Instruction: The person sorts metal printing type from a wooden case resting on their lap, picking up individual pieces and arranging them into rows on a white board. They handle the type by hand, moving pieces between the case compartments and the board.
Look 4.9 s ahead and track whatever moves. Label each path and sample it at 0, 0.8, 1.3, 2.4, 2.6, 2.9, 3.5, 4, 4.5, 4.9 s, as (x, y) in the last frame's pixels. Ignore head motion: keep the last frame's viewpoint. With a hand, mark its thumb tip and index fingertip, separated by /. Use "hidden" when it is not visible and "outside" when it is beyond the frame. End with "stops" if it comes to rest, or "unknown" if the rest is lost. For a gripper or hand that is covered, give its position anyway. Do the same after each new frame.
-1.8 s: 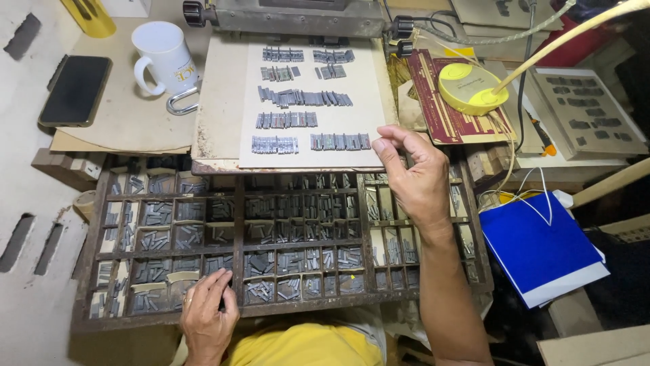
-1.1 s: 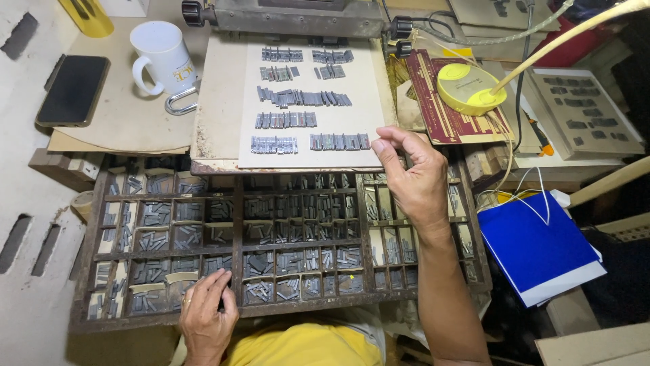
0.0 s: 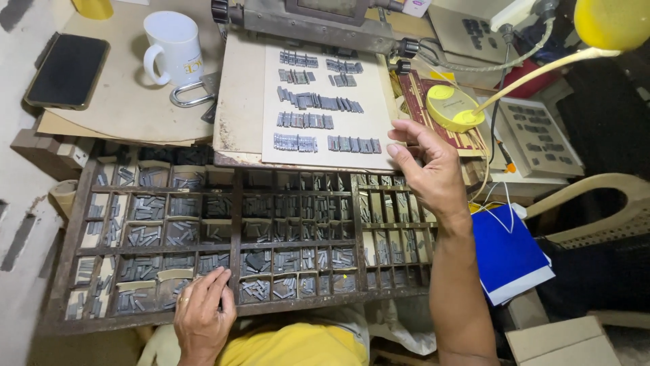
small bunch of metal type: (312, 144) (312, 144) (312, 144) (312, 144) (329, 170) (313, 277) (312, 270) (300, 273) (334, 265) hidden
left hand: (223, 285)/(228, 271) (221, 285)/(226, 272) (223, 287)/(227, 273) (222, 287)/(228, 274) (236, 283)/(239, 270) (307, 293)/(314, 273) (307, 275)/(311, 262) (299, 280)/(301, 267) (334, 273)/(339, 257) (323, 266)/(323, 243)
right hand: (391, 151)/(393, 121) (392, 142)/(394, 121) (372, 149)/(372, 130) (311, 157)/(305, 127) (327, 174)/(322, 161) (315, 290)/(310, 261) (314, 274)/(313, 261) (396, 230)/(394, 229) (360, 256)/(359, 244) (366, 210)/(363, 207)

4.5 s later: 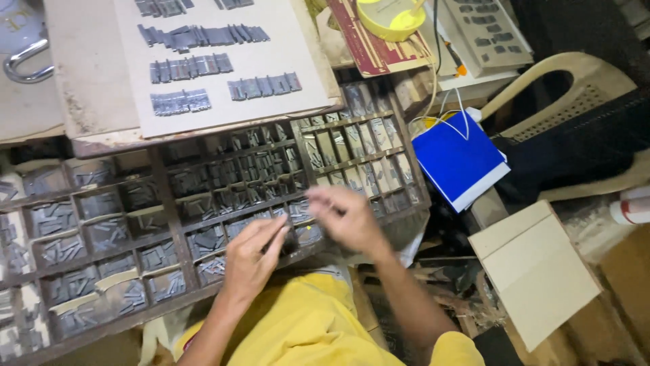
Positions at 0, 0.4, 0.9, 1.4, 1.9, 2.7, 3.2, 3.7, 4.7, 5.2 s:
short row of metal type: (198, 100) (198, 100) (198, 100) (198, 100) (193, 102) (209, 183) (258, 249) (256, 242) (253, 231) (245, 228)
left hand: (286, 233)/(287, 215) (274, 228)/(267, 205) (248, 253)/(244, 234) (243, 256)/(241, 236) (242, 257)/(242, 240) (207, 222)/(184, 198) (250, 260)/(258, 239) (248, 245)/(250, 228) (255, 237)/(264, 230) (243, 231)/(244, 216)
right hand: (310, 208)/(306, 196) (309, 155)/(305, 152) (312, 119)/(312, 122) (227, 123)/(210, 97) (182, 118)/(158, 76) (202, 192)/(188, 158) (247, 262)/(249, 247) (238, 235)/(239, 228) (244, 226)/(245, 222) (248, 228)/(245, 214)

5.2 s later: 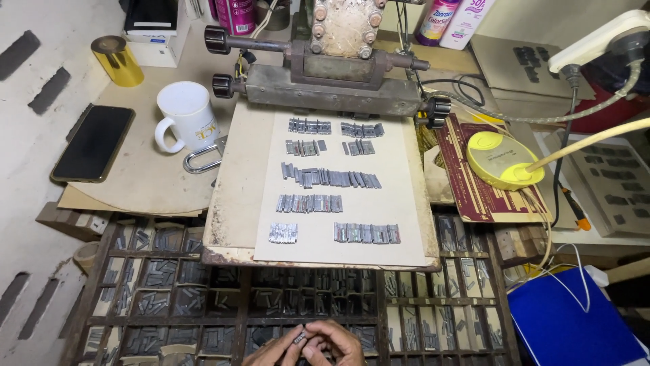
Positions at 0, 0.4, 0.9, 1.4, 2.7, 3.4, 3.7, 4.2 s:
short row of metal type: (301, 337) (298, 340) outside outside (177, 355) outside outside (205, 364)
left hand: (298, 342)/(304, 323) (296, 348)/(301, 336) outside outside (182, 360)/(179, 344) outside/(170, 355) outside/(187, 356) outside/(208, 352)
right hand: (305, 344)/(306, 325) (310, 351)/(308, 332) outside/(296, 365) outside (161, 265)/(168, 255) (191, 331)/(183, 329) outside/(182, 365) (303, 340)/(300, 337)

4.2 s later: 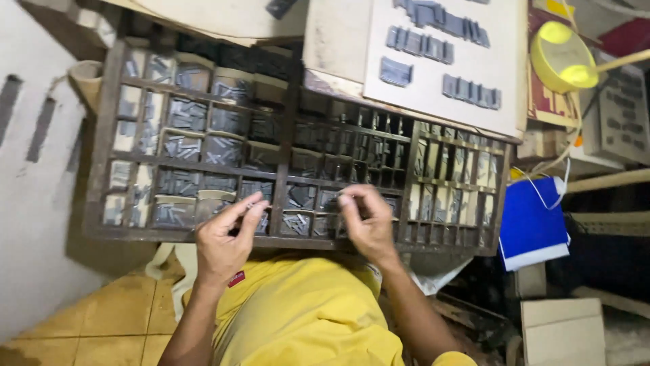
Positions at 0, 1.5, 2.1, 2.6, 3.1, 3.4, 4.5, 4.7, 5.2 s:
short row of metal type: (258, 203) (266, 219) (313, 220) (254, 203) (210, 189) hidden hidden hidden hidden
left hand: (257, 208)/(260, 194) (271, 222)/(275, 206) (309, 221)/(318, 207) (255, 210)/(255, 188) (215, 191)/(214, 179) (221, 190)/(219, 179) (223, 200)/(218, 183) stops
right hand: (346, 196)/(343, 193) (391, 193)/(394, 186) (314, 224)/(315, 213) (291, 192)/(287, 186) (179, 65)/(183, 55) (288, 169)/(285, 165) (412, 103)/(409, 80) (401, 97)/(391, 56) (401, 99)/(393, 74)

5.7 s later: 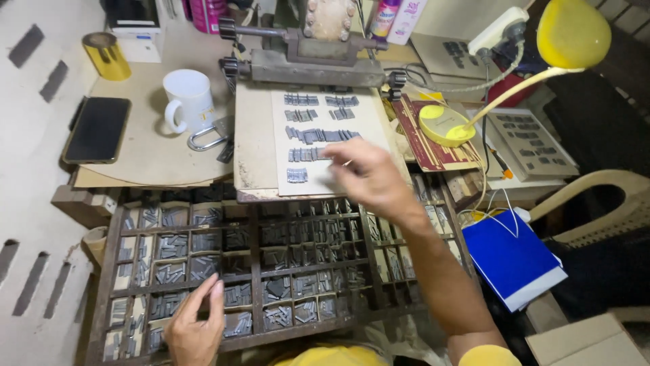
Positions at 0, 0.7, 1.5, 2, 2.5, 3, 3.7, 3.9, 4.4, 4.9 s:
white board with rows of type: (327, 135) (336, 137) (318, 140) (299, 138) (303, 144) stops
wide block of shiny metal type: (297, 175) (297, 175) (297, 175) (297, 175) (260, 180) (265, 183) (283, 300) (287, 297) (297, 289) (293, 299)
left hand: (220, 289)/(215, 277) (291, 193)/(280, 187) (270, 202)/(261, 193) (249, 201)/(238, 191) (248, 211)/(225, 188) (230, 226)/(216, 207) (273, 315)/(281, 298) (289, 321)/(295, 304) (301, 295)/(301, 280) (295, 297)/(299, 286)
right hand: (327, 172)/(320, 156) (399, 123)/(393, 117) (373, 122)/(377, 112) (374, 135)/(371, 123) (240, 188)/(269, 181) (256, 188)/(265, 174) (284, 313)/(290, 309) (290, 321)/(296, 311) (305, 295)/(298, 285) (300, 300)/(299, 288)

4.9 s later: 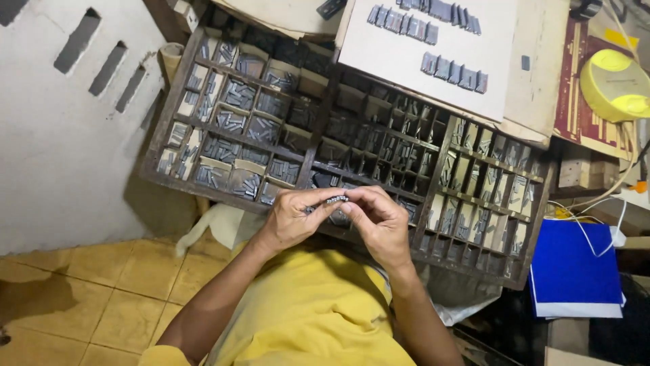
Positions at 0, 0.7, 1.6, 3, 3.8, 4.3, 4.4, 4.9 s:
wide block of shiny metal type: (335, 200) (291, 188) (285, 183) (317, 194) (263, 200) (253, 188) (253, 189) (261, 187)
left hand: (338, 200)/(347, 190) (300, 195)/(305, 188) (294, 192)/(299, 180) (317, 203)/(331, 190) (286, 201)/(292, 187) (281, 195)/(287, 184) (284, 196)/(287, 185) (279, 198)/(283, 187)
right hand: (341, 204)/(345, 192) (339, 182)/(339, 179) (326, 172)/(337, 148) (325, 203)/(326, 193) (263, 132)/(259, 127) (279, 148)/(280, 128) (278, 150)/(282, 130) (316, 175)/(311, 170)

